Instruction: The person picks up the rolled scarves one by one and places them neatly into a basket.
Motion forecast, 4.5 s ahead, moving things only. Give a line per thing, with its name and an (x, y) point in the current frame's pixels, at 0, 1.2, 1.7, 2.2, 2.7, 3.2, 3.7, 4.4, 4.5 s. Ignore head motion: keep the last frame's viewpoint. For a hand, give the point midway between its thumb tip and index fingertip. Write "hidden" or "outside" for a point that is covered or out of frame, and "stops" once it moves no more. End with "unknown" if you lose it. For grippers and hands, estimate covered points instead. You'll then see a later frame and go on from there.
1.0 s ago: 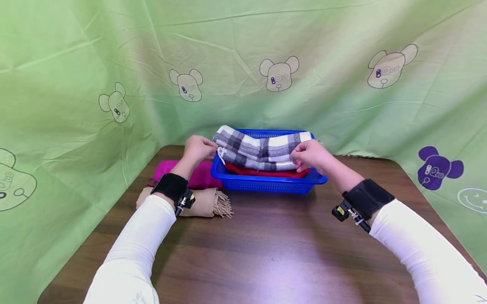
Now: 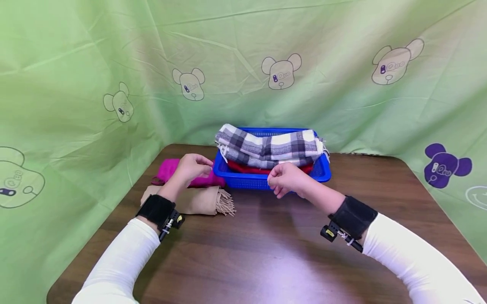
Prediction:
left hand: (210, 168) (192, 185) (173, 185) (150, 188) (137, 192) (145, 191) (149, 190) (155, 196) (156, 198)
right hand: (270, 185) (245, 203) (235, 204) (233, 204) (229, 202) (222, 196) (212, 200) (215, 202) (215, 204)

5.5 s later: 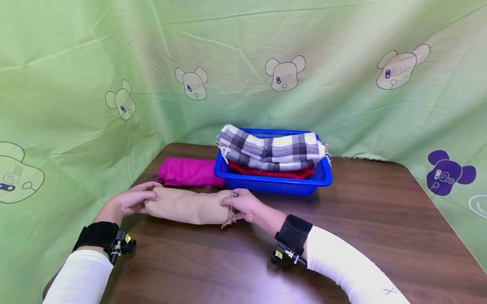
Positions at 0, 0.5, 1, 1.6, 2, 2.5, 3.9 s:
beige fringed scarf: (189, 206) (193, 205) (200, 200) (214, 196) (224, 194) (235, 188) (263, 161)
left hand: (156, 195) (158, 192) (165, 187) (177, 182) (185, 179) (196, 173) (223, 148)
right hand: (220, 204) (224, 202) (236, 197) (252, 192) (261, 189) (276, 183) (304, 147)

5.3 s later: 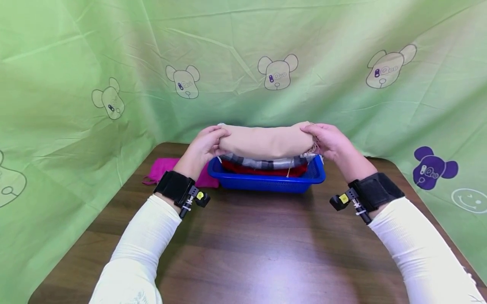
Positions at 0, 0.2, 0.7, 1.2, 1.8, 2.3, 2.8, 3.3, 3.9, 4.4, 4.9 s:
beige fringed scarf: (266, 142) (266, 144) (267, 155) (266, 160) (264, 169) stops
left hand: (229, 129) (230, 132) (233, 141) (233, 148) (226, 147) (227, 152) (226, 156) (217, 160) (195, 169) (172, 171) (176, 169)
right hand: (303, 127) (303, 131) (303, 142) (299, 149) (303, 145) (298, 150) (292, 157) (271, 165) (246, 187) (229, 202) (226, 206)

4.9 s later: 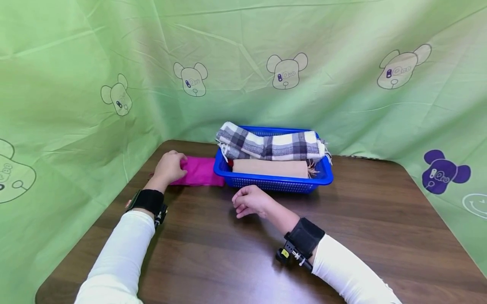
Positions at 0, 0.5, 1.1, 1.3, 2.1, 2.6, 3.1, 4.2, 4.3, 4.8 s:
magenta scarf: (191, 171) (194, 171) (190, 173) (186, 175) (171, 191) (175, 209) (184, 212) (187, 214) (187, 213) (192, 211)
left hand: (182, 167) (167, 162) (164, 173) (160, 175) (139, 190) (134, 207) (139, 206) (143, 203) stops
right hand: (233, 206) (231, 207) (230, 206) (228, 202) (214, 198) (208, 197) (209, 203) (212, 208) stops

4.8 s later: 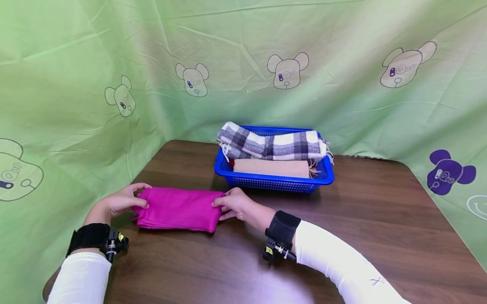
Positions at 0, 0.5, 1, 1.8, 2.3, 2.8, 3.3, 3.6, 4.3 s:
magenta scarf: (180, 209) (183, 208) (191, 207) (217, 201) (236, 193) (254, 184) (265, 171) (270, 161) (274, 148)
left hand: (146, 201) (147, 199) (155, 196) (178, 189) (196, 183) (212, 173) (224, 158) (229, 147) (236, 137)
right hand: (213, 205) (218, 205) (230, 204) (260, 195) (282, 185) (300, 176) (311, 162) (313, 154) (315, 140)

